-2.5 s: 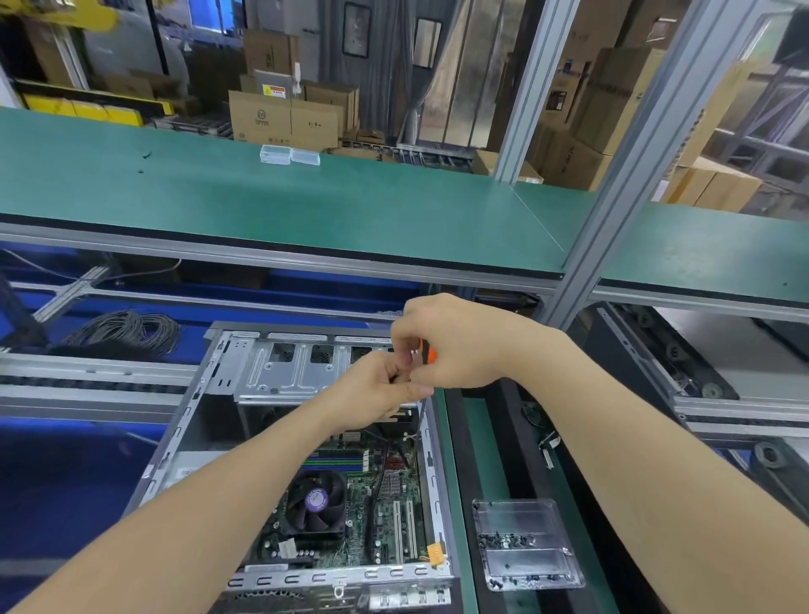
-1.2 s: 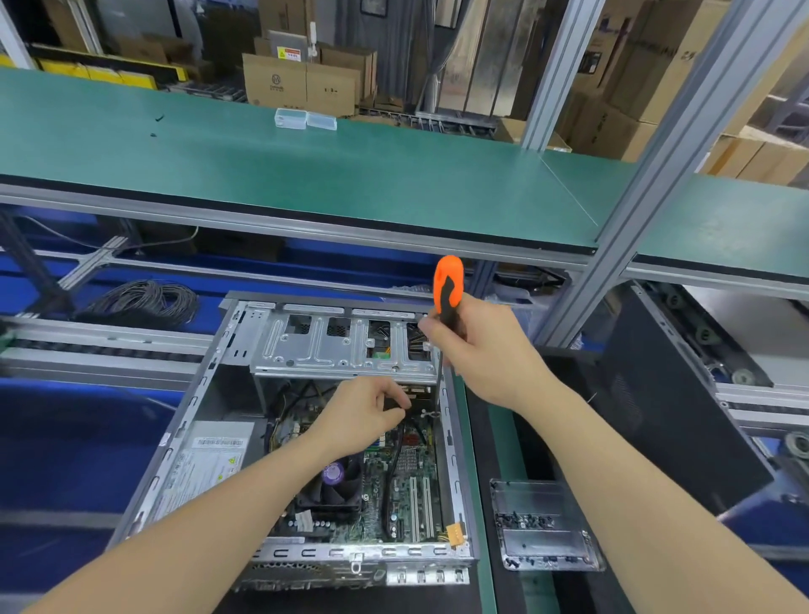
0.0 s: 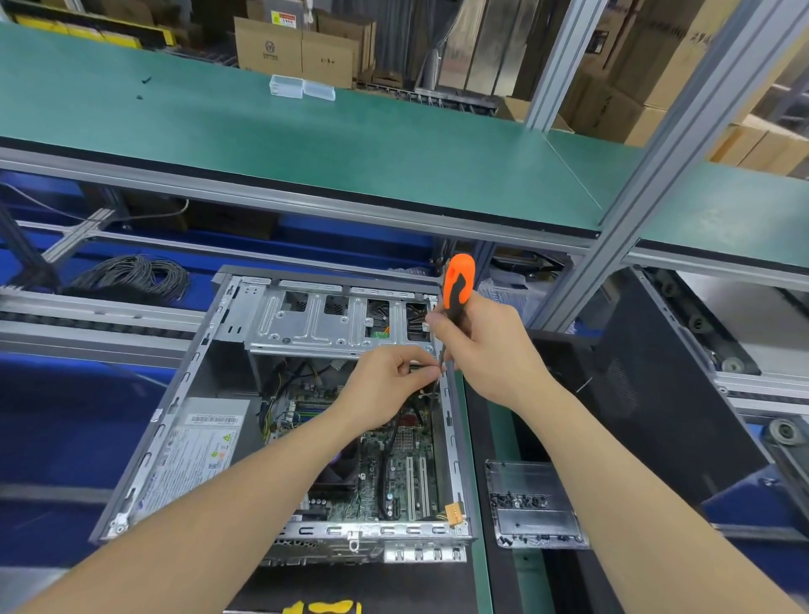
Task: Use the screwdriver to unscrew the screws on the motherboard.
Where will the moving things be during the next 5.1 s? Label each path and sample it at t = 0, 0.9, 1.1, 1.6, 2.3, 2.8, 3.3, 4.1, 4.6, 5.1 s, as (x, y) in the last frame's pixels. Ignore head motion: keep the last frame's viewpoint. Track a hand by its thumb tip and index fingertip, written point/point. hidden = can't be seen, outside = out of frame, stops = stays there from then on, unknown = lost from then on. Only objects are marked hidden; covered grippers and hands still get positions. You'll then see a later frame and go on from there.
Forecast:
left hand: (435, 363)/(439, 367) (433, 363)/(437, 369) (434, 362)/(437, 368) (432, 362)/(435, 367) (437, 366)/(446, 367) (439, 371)/(446, 373) (399, 416)/(423, 421) (401, 419)/(425, 428) stops
right hand: (432, 312)/(440, 324) (429, 311)/(439, 325) (432, 309)/(440, 323) (430, 309)/(436, 321) (436, 323)/(432, 324) (426, 313)/(439, 318) (441, 317)/(455, 324) (442, 322)/(455, 329) (441, 331)/(447, 331) (442, 330)/(449, 330)

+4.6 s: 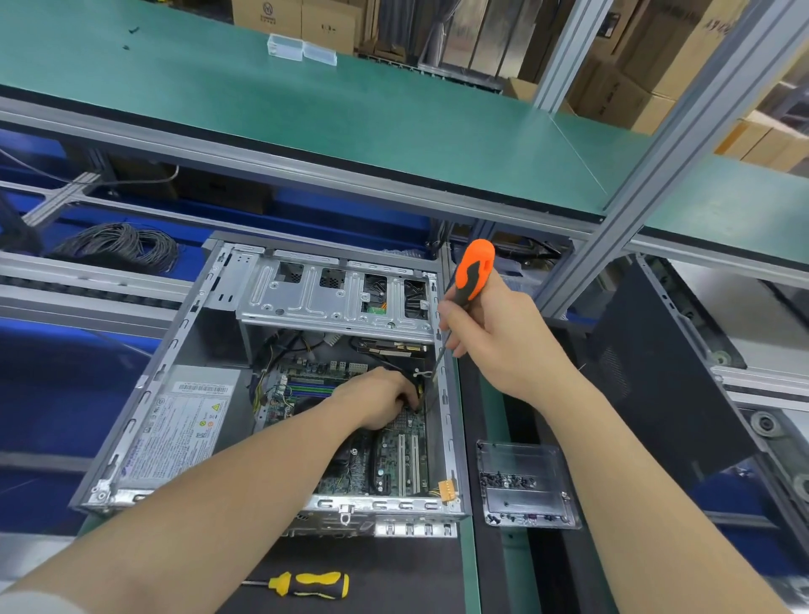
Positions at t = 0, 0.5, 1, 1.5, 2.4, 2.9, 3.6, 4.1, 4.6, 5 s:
left hand: (397, 398)/(419, 406) (396, 398)/(419, 405) (397, 399)/(418, 408) (400, 398)/(420, 407) (428, 377)/(429, 383) (430, 377)/(432, 383) (429, 381)/(431, 385) (427, 378)/(430, 384) (433, 378)/(429, 385) (435, 387)/(425, 385)
right hand: (443, 305)/(449, 306) (444, 304)/(451, 305) (444, 308)/(447, 307) (441, 312)/(447, 312) (444, 304)/(449, 301) (445, 305)/(451, 299) (444, 307)/(452, 303) (445, 306)/(450, 298) (426, 259)/(478, 285) (446, 322)/(438, 311)

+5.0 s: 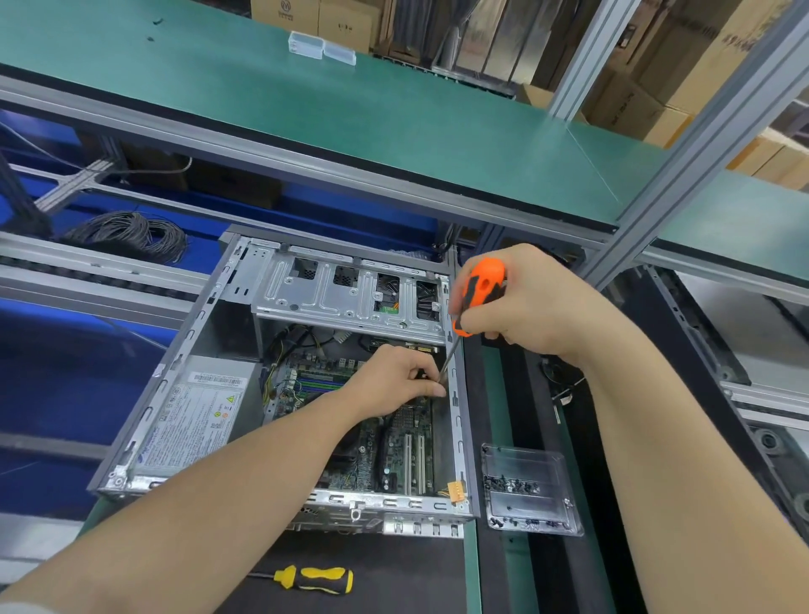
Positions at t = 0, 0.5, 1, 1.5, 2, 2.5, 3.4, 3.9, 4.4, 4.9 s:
orange and black screwdriver: (473, 301) (472, 304) (469, 293) (466, 290) (464, 294) (506, 262) (500, 251) (408, 294) (386, 294) (389, 304)
left hand: (445, 388)/(436, 386) (448, 386)/(447, 375) (482, 319)/(462, 329) (485, 350)/(466, 334) (406, 395)/(414, 395) (423, 405)/(424, 388) (362, 373)/(354, 377) (401, 362)/(410, 377) (391, 355)/(391, 380) (391, 369)/(388, 394)
right hand: (465, 324)/(457, 313) (493, 315)/(455, 309) (494, 304)/(451, 287) (450, 298)/(468, 288) (455, 298)/(462, 304) (499, 269)/(499, 274) (493, 249)/(486, 250) (396, 294)/(405, 297) (371, 297)/(376, 296) (374, 309)/(377, 303)

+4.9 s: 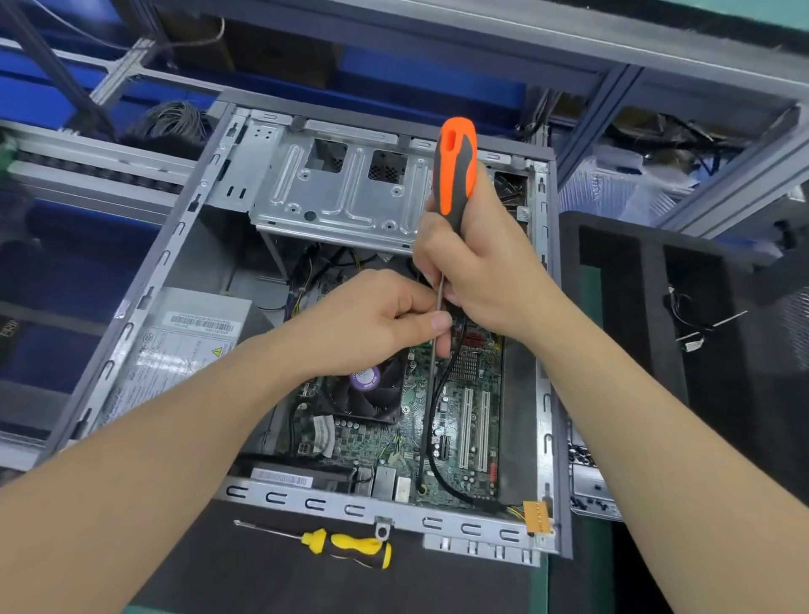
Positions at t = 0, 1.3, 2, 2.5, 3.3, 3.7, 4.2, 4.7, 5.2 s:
orange and black screwdriver: (450, 213) (461, 249) (531, 401) (531, 436) (618, 443) (615, 414) (611, 388) (589, 373) (564, 357)
left hand: (448, 316)/(443, 351) (461, 370)/(472, 374) (484, 461)/(468, 480) (487, 437)/(520, 441) (565, 547)/(559, 539) (526, 485)/(436, 436) (565, 460)/(609, 446) (546, 455)/(492, 501) (523, 460)/(553, 425)
right hand: (425, 220)/(430, 211) (425, 291)/(423, 254) (417, 398)/(560, 401) (529, 335)/(611, 399) (512, 394)/(640, 423) (581, 346)/(557, 316) (534, 404)/(561, 397) (536, 217)/(642, 277) (510, 429)/(572, 479)

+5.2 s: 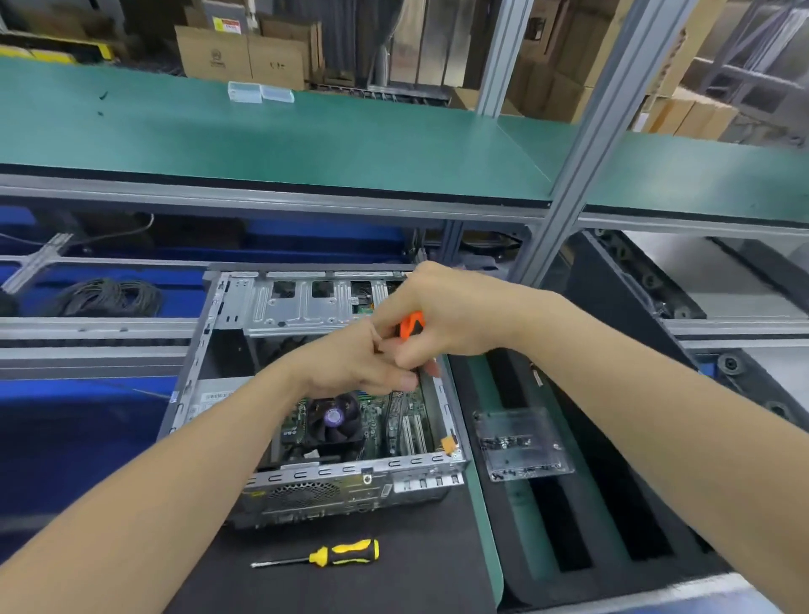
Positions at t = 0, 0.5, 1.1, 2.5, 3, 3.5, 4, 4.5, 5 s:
orange and black screwdriver: (411, 329) (414, 361) (396, 339) (414, 345) (411, 343) (409, 341) (404, 360) (399, 334) (410, 333)
left hand: (416, 384)/(427, 373) (423, 395)/(421, 395) (420, 387)/(420, 382) (428, 382)/(414, 374) (427, 375)/(409, 377) (418, 375)/(409, 375) (420, 383)/(405, 383) (418, 377)/(423, 374) (419, 375)/(414, 376)
right hand: (395, 348)/(411, 348) (368, 306)/(431, 324) (386, 350)/(408, 352) (410, 369)/(394, 360) (372, 309)/(389, 310) (403, 361)/(405, 359) (337, 286)/(424, 303) (381, 352)/(391, 350) (379, 364)/(392, 343)

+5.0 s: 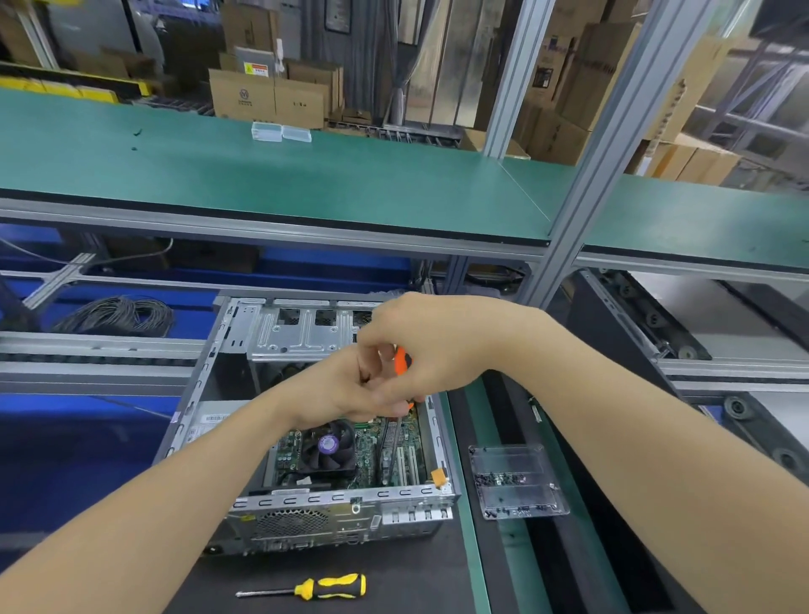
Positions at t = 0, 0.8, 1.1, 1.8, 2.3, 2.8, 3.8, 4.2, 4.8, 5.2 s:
orange and black screwdriver: (402, 365) (391, 370) (377, 365) (447, 268) (457, 262) (454, 262) (370, 332) (375, 338) stops
left hand: (409, 405)/(405, 406) (402, 427)/(394, 437) (390, 444)/(364, 445) (373, 443)/(374, 440) (377, 436)/(368, 439) (372, 429)/(367, 436) (393, 404)/(394, 418) (395, 415)/(397, 426) stops
right hand: (369, 394)/(383, 374) (401, 384)/(367, 356) (359, 387)/(366, 395) (421, 269)/(422, 288) (431, 260)/(430, 282) (429, 256)/(430, 278) (356, 333)/(372, 356) (361, 342)/(377, 362) stops

